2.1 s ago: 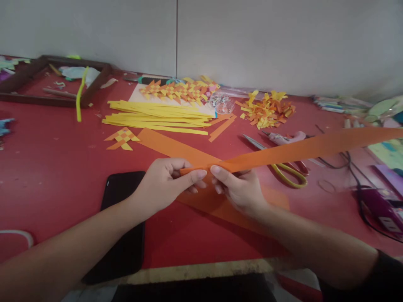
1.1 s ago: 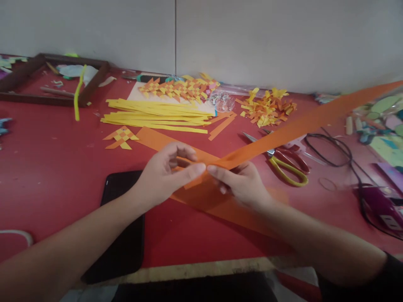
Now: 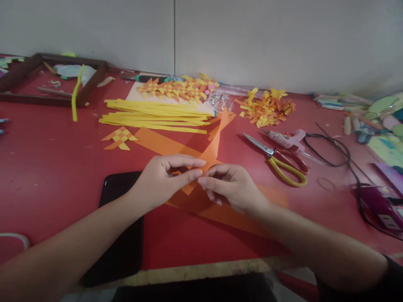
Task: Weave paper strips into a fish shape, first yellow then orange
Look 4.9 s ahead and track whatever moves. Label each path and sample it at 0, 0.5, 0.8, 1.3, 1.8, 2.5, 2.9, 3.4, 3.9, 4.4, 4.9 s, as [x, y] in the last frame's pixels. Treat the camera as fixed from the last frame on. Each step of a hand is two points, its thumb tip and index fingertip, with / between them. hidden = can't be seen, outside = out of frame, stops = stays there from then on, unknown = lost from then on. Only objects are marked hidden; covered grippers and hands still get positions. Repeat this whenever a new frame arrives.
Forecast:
long folded orange paper strip: [213, 149] [216, 152] [224, 137] [223, 142] [213, 152] [211, 159] [208, 165] [205, 176] [204, 179] [200, 188] [193, 204]
left hand: [203, 172]/[204, 164] [205, 177]/[207, 170] [205, 181]/[208, 173] [203, 193]/[214, 176] [206, 192]/[201, 178] [205, 184]/[187, 194] [205, 183]/[192, 194] [204, 184]/[194, 195] stops
right hand: [198, 180]/[204, 185] [208, 169]/[217, 175] [215, 162]/[223, 168] [219, 157]/[225, 166] [210, 169]/[217, 176] [210, 168]/[219, 174] [211, 168]/[218, 173] [209, 169]/[214, 177] [211, 171]/[216, 174] [213, 167]/[219, 173] [210, 171]/[218, 174]

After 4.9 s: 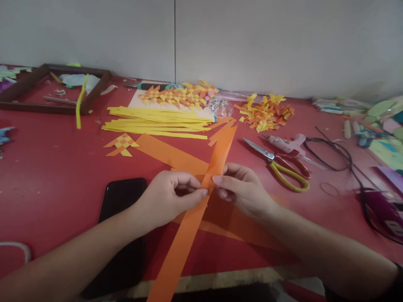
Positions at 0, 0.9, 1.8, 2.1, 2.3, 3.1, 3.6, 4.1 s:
long folded orange paper strip: [195, 211] [182, 224] [185, 231] [185, 231] [184, 231] [183, 227] [186, 229] [190, 234]
left hand: [206, 192]/[198, 202] [207, 189]/[200, 199] [208, 190]/[204, 202] [209, 190]/[203, 202] [207, 189]/[200, 199] [208, 187]/[210, 170] [211, 194]/[213, 176] [211, 203]/[219, 179]
right hand: [212, 177]/[219, 181] [209, 174]/[219, 182] [210, 174]/[217, 184] [210, 173]/[219, 184] [211, 173]/[220, 182] [206, 189]/[212, 193] [214, 173]/[223, 179] [219, 167]/[231, 174]

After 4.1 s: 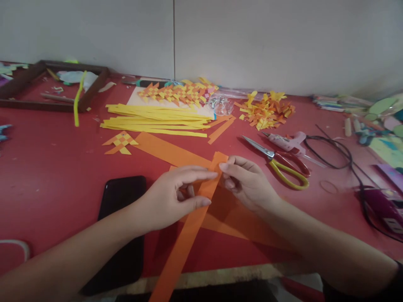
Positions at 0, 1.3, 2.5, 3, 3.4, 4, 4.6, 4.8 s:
long folded orange paper strip: [189, 232] [192, 236] [244, 233] [248, 240] [243, 240] [235, 237] [217, 204] [214, 200]
left hand: [210, 200]/[219, 177] [210, 208]/[220, 174] [206, 191]/[201, 186] [210, 199]/[205, 198] [207, 195]/[204, 200] [204, 177]/[196, 184] [172, 146]/[168, 152] [166, 138]/[160, 147]
right hand: [219, 165]/[230, 172] [224, 159]/[232, 172] [211, 181]/[212, 179] [206, 190]/[211, 192] [207, 191]/[211, 191] [209, 188]/[215, 189] stops

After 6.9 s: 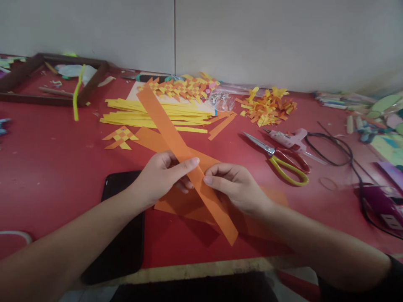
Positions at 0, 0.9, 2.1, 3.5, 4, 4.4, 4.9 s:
long folded orange paper strip: [191, 165] [205, 187] [154, 142] [209, 206] [232, 205] [227, 215] [233, 212]
left hand: [202, 163]/[194, 170] [212, 168]/[203, 180] [149, 128]/[142, 140] [203, 167]/[191, 169] [197, 160]/[185, 165] [201, 169]/[197, 169] [202, 166]/[196, 161]
right hand: [201, 178]/[207, 184] [203, 176]/[207, 181] [215, 177]/[217, 180] [207, 174]/[214, 174] [215, 180]/[223, 185] [210, 174]/[212, 179] [213, 176]/[207, 157]

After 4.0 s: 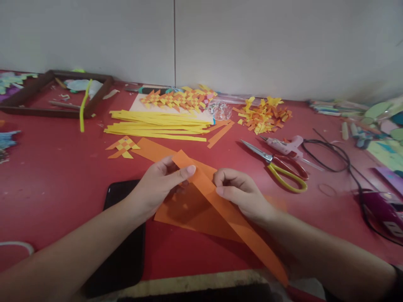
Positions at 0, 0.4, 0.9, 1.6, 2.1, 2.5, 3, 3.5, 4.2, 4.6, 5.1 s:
long folded orange paper strip: [230, 213] [225, 223] [232, 220] [232, 239] [232, 242] [231, 242] [229, 238] [215, 235] [220, 235] stops
left hand: [196, 168]/[185, 173] [200, 177]/[196, 178] [201, 174]/[195, 169] [209, 191]/[205, 196] [209, 193]/[206, 199] [210, 191]/[206, 197] [208, 190]/[202, 194] [203, 172]/[195, 184] [201, 171]/[191, 181] [199, 167]/[191, 178] [197, 166]/[190, 178]
right hand: [214, 188]/[222, 193] [208, 182]/[210, 187] [211, 184]/[206, 165] [208, 186]/[210, 188] [208, 190]/[211, 191] [208, 191]/[211, 193] [209, 188]/[213, 191] [208, 174]/[214, 179] [209, 172]/[216, 177] [207, 175]/[214, 179] [208, 175]/[217, 179]

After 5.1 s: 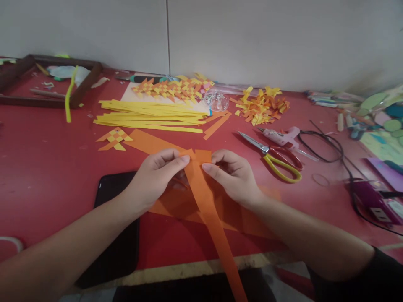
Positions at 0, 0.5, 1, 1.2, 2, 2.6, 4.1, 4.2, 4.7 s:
long folded orange paper strip: [215, 225] [222, 220] [214, 222] [216, 221] [209, 218] [215, 218] [203, 211] stops
left hand: [192, 157]/[184, 169] [196, 161]/[189, 170] [197, 162]/[187, 172] [194, 161]/[181, 173] [197, 166]/[192, 173] [198, 166]/[194, 175] [197, 166]/[192, 175] [195, 164]/[189, 175] [201, 173]/[197, 177]
right hand: [203, 165]/[213, 170] [205, 160]/[213, 167] [203, 165]/[213, 172] [205, 163]/[214, 171] [203, 168]/[210, 175] [205, 164]/[214, 173] [204, 169]/[205, 173] [205, 167]/[207, 173] [204, 170]/[205, 177]

